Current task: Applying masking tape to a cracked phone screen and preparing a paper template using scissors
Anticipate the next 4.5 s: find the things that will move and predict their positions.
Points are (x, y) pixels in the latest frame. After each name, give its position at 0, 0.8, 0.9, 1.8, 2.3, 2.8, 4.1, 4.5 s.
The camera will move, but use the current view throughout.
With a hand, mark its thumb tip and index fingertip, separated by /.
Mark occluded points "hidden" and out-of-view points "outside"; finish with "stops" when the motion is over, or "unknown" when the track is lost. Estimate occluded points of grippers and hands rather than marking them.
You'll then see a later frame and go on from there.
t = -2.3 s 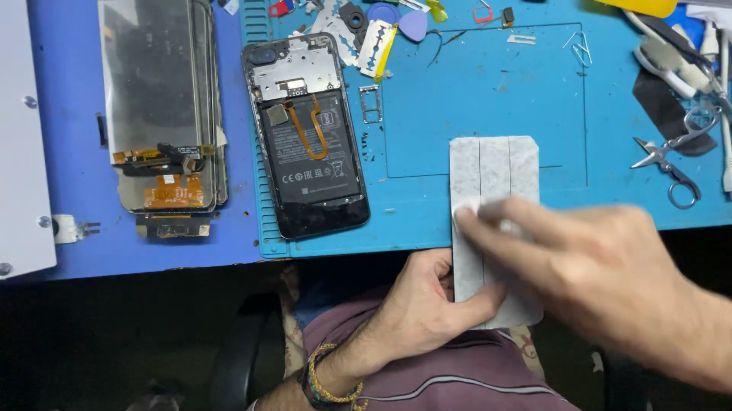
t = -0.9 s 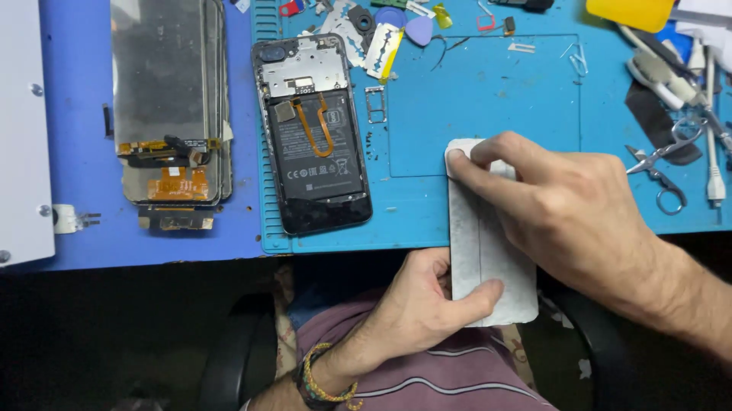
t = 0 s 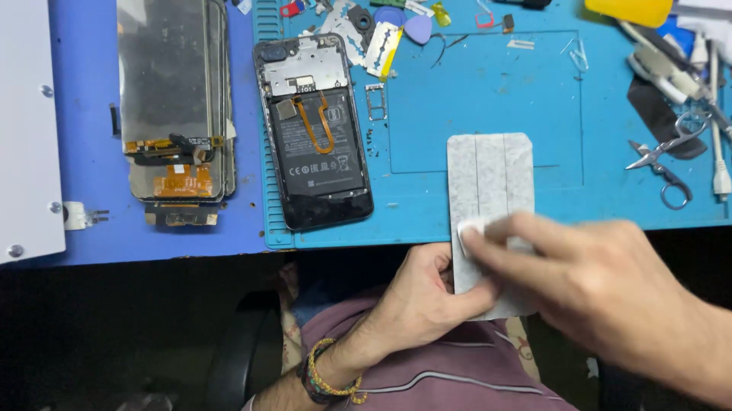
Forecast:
small white plastic piece with holes: (472, 232) (464, 240) (459, 179) (491, 200) (499, 153) (495, 182) (509, 202) (515, 167)
left hand: (498, 284)/(489, 286) (502, 291)/(488, 285) (499, 293)/(489, 285) (503, 294)/(499, 281) (502, 292)/(494, 278) (504, 290)/(498, 273) stops
right hand: (525, 245)/(468, 218) (500, 262)/(458, 223) (496, 243)/(455, 205) (535, 220)/(489, 200) (532, 166)/(497, 153) (535, 215)/(496, 195) (548, 232)/(508, 208) (545, 220)/(505, 196)

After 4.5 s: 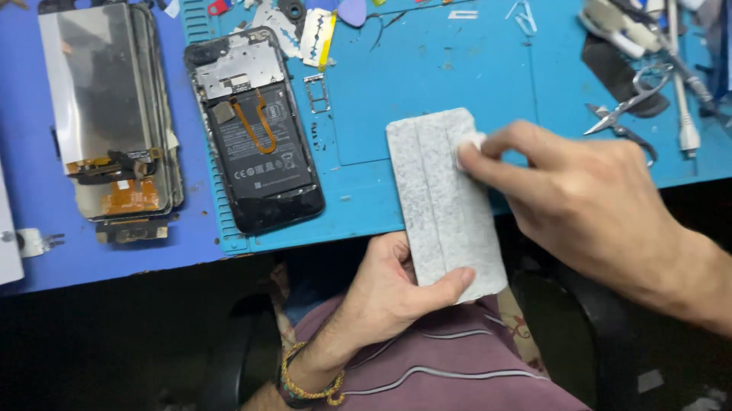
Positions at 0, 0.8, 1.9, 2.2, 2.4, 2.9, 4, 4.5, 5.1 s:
phone covered in white masking tape: (446, 208) (452, 210) (500, 253) (459, 150) (446, 145) (466, 147) (467, 178) (469, 176) (469, 184)
small white plastic piece with holes: (472, 146) (481, 221) (625, 231) (587, 248) (580, 237) (543, 163) (503, 171) (506, 181) (504, 193)
left hand: (470, 277)/(469, 255) (475, 277)/(477, 250) (480, 281)/(437, 248) (524, 107)/(463, 89) (487, 82)/(459, 32) (458, 234)/(470, 212) (477, 237)/(491, 222) (475, 250)/(489, 237) (482, 251)/(497, 238)
right hand: (509, 199)/(464, 177) (528, 242)/(477, 214) (658, 208)/(629, 221) (610, 232)/(587, 242) (605, 223)/(585, 231) (577, 163)/(562, 155) (539, 203)/(506, 178) (533, 217)/(503, 175) (541, 213)/(497, 174)

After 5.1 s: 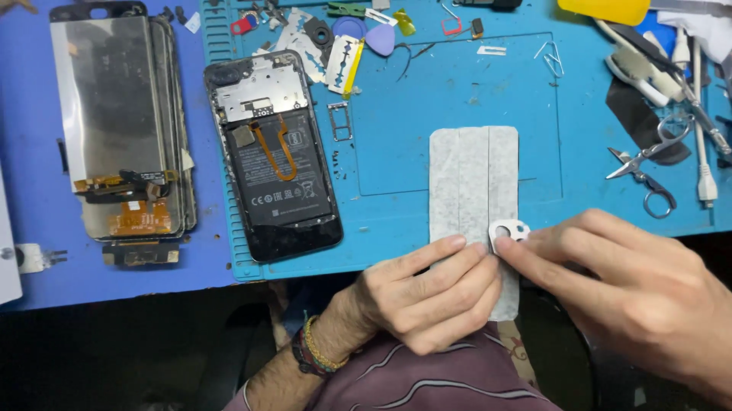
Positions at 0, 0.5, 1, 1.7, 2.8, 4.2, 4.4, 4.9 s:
small white plastic piece with holes: (508, 234) (508, 228) (503, 189) (506, 134) (506, 142) (519, 193) (525, 149) (526, 187)
right hand: (543, 258)/(502, 214) (540, 246)/(500, 215) (530, 209)/(493, 186) (536, 190)/(499, 169) (541, 174)/(498, 160) (549, 216)/(509, 189) (551, 176)/(510, 164) (555, 194)/(511, 176)

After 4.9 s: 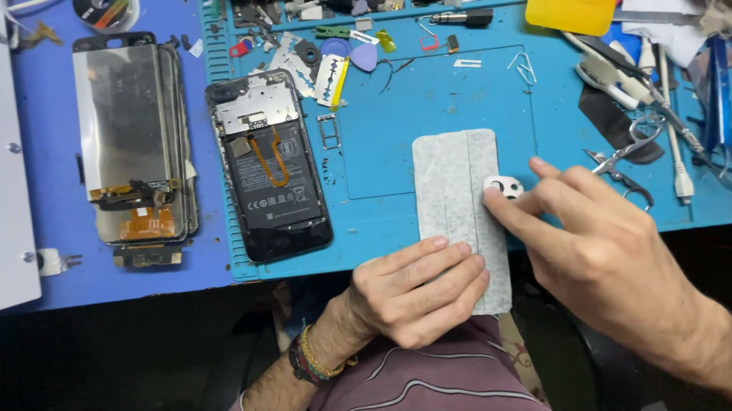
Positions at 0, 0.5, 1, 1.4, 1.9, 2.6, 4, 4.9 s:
small white plastic piece with holes: (502, 190) (503, 199) (497, 208) (504, 208) (487, 139) (489, 135) (465, 212) (453, 136)
right hand: (529, 195)/(487, 180) (525, 239)/(490, 209) (523, 233)/(489, 213) (522, 255)/(496, 227) (499, 164)/(473, 148) (508, 172)/(478, 161) (499, 224)/(456, 201) (485, 178)/(449, 169)

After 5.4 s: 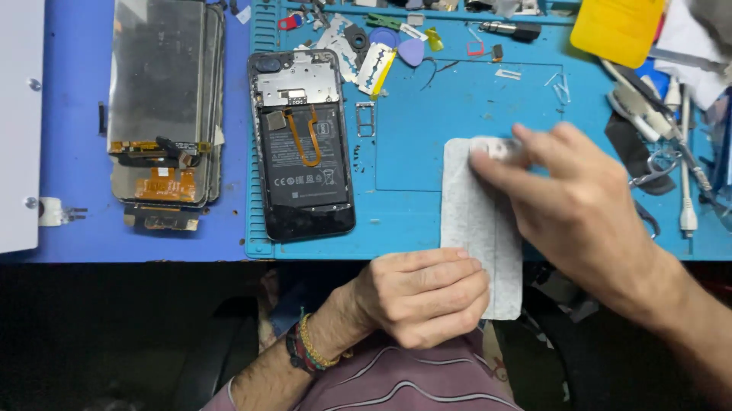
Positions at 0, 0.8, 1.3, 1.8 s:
small white plastic piece with holes: (489, 150) (490, 149) (493, 181) (487, 245)
right hand: (512, 195)/(480, 181) (511, 198)/(479, 185) (522, 217)/(485, 201) (519, 255)/(478, 229)

